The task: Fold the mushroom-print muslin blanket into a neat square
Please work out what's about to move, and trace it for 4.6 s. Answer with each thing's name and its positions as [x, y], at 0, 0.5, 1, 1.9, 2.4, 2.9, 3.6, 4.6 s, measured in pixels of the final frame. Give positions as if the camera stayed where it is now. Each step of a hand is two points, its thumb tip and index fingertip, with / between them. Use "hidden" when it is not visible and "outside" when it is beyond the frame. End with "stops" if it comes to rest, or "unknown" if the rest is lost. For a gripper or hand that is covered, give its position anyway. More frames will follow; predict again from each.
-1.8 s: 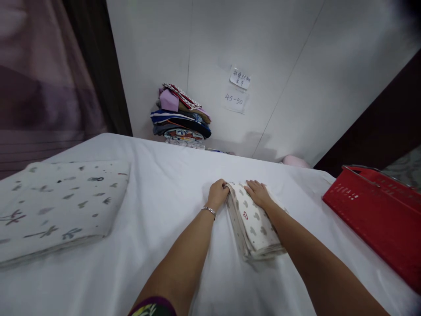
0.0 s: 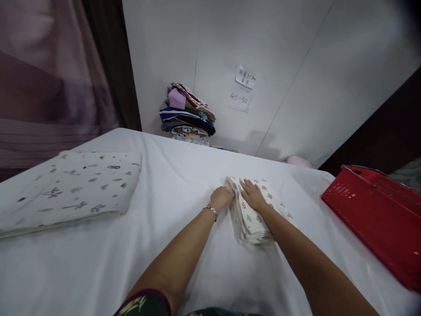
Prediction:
left hand: [234, 194]/[229, 196] [233, 194]/[228, 195] [231, 192]/[228, 194] [228, 189]/[228, 194] [231, 186]/[228, 194] [229, 184]/[228, 191] [228, 183]/[228, 187] [227, 184]/[227, 183]
right hand: [241, 190]/[240, 182] [241, 191]/[240, 183] [238, 187]/[238, 181] [236, 189]/[232, 183] [237, 190]/[231, 183] [263, 179]/[261, 181] [256, 177]/[258, 178] unknown

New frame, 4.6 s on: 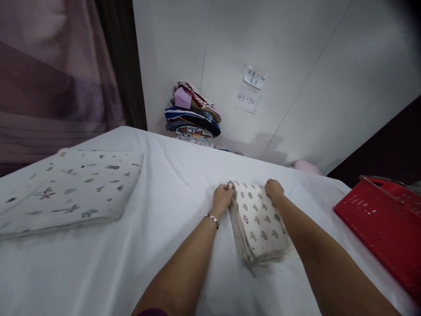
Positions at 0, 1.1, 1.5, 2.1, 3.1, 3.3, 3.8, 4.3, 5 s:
mushroom-print muslin blanket: [258, 219] [261, 220] [263, 220] [265, 216] [267, 217] [266, 216] [267, 216] [269, 219] [265, 216]
left hand: [231, 190]/[230, 189] [229, 189]/[229, 194] [228, 185]/[229, 195] [228, 185]/[227, 190] [271, 260]/[275, 246] [268, 257]/[272, 244] [269, 259]/[271, 246] [271, 257]/[271, 249] [273, 256]/[270, 248]

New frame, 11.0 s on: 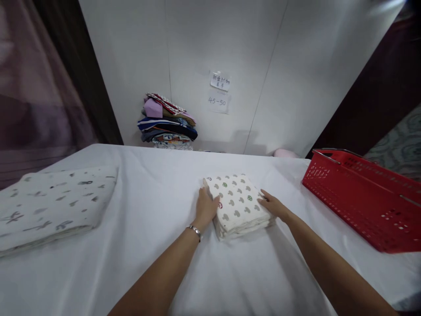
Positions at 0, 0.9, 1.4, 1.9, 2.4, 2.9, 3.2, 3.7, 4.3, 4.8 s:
mushroom-print muslin blanket: [237, 203] [226, 204] stops
left hand: [218, 197]/[211, 188] [222, 204]/[223, 191] [226, 218]/[230, 206] [241, 242]/[243, 224] [240, 240]/[243, 227] [241, 242]/[246, 230] [237, 236]/[244, 230] [238, 232]/[242, 229] [227, 230]/[236, 227] [226, 232]/[235, 229]
right hand: [257, 199]/[260, 191] [256, 196]/[254, 188] [250, 187]/[248, 182] [253, 197]/[256, 191] [246, 216]/[255, 200] [245, 225]/[253, 207] [250, 231]/[250, 221] [246, 238]/[244, 232] [248, 241]/[244, 237] [245, 239]/[240, 231]

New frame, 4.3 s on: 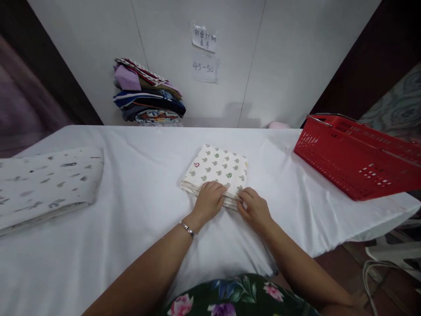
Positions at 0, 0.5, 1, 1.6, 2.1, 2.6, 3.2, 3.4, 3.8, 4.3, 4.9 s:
left hand: [221, 195]/[229, 191] [220, 196]/[228, 193] [216, 196]/[222, 193] [211, 196]/[217, 189] [214, 196]/[217, 192] [212, 193]/[216, 191] [209, 192]/[214, 192] [209, 192]/[214, 191] [209, 193]/[215, 192] [208, 194]/[214, 194] [209, 196]/[213, 197]
right hand: [240, 201]/[237, 199] [237, 200]/[233, 194] [237, 201]/[234, 199] [235, 199]/[233, 197] [228, 196]/[226, 195] [229, 197]/[226, 195] [229, 198]/[224, 195] [229, 198]/[225, 196] [229, 199]/[224, 197] [228, 202]/[224, 198] [226, 201]/[221, 197]

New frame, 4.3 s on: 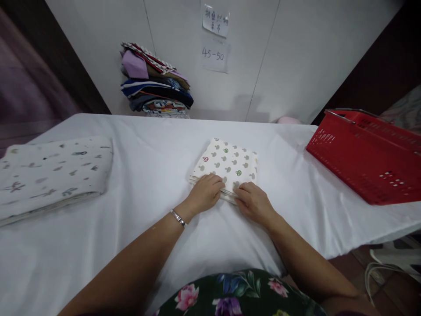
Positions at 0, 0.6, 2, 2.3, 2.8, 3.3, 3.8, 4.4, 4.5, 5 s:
mushroom-print muslin blanket: [226, 168] [225, 168] [225, 170] [226, 170] [225, 170] [225, 169] [227, 169] [229, 172] [229, 175] [227, 178]
left hand: [217, 190]/[224, 190] [219, 191]/[223, 193] [193, 176]/[189, 179] [194, 175]/[188, 178] [196, 175]/[190, 178] [193, 177]/[190, 179] [213, 169]/[213, 158] [214, 170]/[208, 158] stops
right hand: [238, 199]/[234, 195] [236, 198]/[231, 194] [228, 196]/[221, 191] [228, 195]/[222, 191] [228, 196]/[221, 191] [228, 197]/[220, 192] [228, 197]/[219, 192] [224, 164]/[218, 162] [215, 147]/[211, 142] [207, 139]/[210, 142]

